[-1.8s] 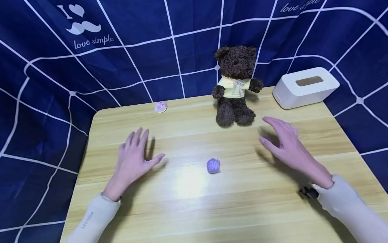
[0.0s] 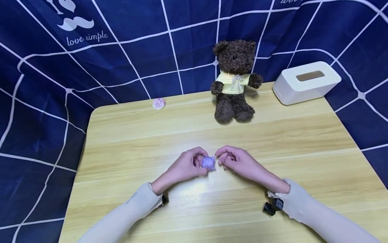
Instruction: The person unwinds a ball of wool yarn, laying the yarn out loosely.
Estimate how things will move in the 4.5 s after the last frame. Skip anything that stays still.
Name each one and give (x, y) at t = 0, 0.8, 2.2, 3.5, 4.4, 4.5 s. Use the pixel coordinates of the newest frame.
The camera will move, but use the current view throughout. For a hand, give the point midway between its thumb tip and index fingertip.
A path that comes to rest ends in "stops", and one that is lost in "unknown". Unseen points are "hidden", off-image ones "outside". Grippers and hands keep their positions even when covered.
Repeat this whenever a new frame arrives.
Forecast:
purple yarn ball: (208, 163) (197, 152) (200, 151) (198, 152) (200, 156) (201, 155)
left hand: (213, 167) (202, 155) (205, 153) (203, 156) stops
right hand: (224, 159) (219, 154) (213, 154) (213, 156) (208, 156) (208, 156)

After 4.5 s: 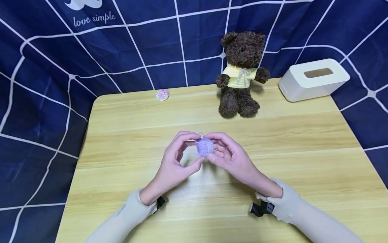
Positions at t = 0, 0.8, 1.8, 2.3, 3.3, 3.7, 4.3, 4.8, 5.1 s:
purple yarn ball: (205, 147) (210, 145) (204, 141) (203, 143) (199, 146) (185, 138) (176, 133) (184, 132) (187, 132)
left hand: (207, 150) (210, 147) (208, 143) (206, 146) (197, 148) (182, 141) (174, 137) (182, 135) (184, 135)
right hand: (213, 148) (216, 147) (218, 144) (214, 153) (230, 136) (257, 119) (307, 105) (244, 121) (205, 135)

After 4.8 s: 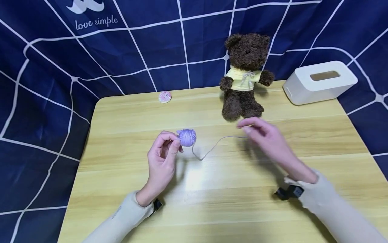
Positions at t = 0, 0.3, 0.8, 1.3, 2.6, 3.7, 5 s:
purple yarn ball: (187, 138) (190, 137) (186, 137) (184, 136) (187, 136) (186, 136) (195, 136)
left hand: (184, 141) (187, 141) (184, 141) (181, 140) (185, 139) (184, 140) (194, 139)
right hand: (248, 126) (208, 139) (268, 121) (323, 112) (254, 128) (281, 113) (307, 108)

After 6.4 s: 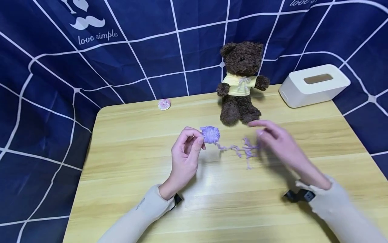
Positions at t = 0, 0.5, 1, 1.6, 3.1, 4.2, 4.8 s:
purple yarn ball: (210, 134) (212, 135) (208, 136) (203, 135) (205, 135) (201, 135) (200, 134)
left hand: (208, 138) (210, 139) (206, 139) (202, 139) (203, 139) (199, 139) (198, 139)
right hand: (261, 127) (244, 147) (310, 118) (312, 119) (276, 133) (335, 110) (304, 122)

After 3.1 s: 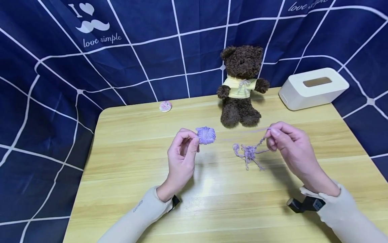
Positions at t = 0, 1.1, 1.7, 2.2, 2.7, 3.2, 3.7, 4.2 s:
right hand: (276, 134) (334, 112) (304, 124) (266, 133) (227, 143) (234, 157) (263, 139) (290, 123)

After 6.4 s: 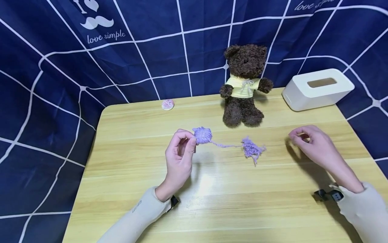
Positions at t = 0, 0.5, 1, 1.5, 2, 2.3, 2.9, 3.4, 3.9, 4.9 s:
purple yarn ball: (203, 135) (206, 136) (208, 137) (205, 136) (203, 136) (203, 136) (203, 136) (207, 142) (213, 146) (214, 150)
left hand: (201, 139) (204, 140) (206, 140) (203, 140) (201, 140) (202, 139) (201, 140) (205, 144) (210, 145) (213, 145)
right hand: (298, 136) (265, 131) (228, 148) (268, 136) (316, 123) (338, 121) (328, 126) (296, 133) (271, 133) (224, 152)

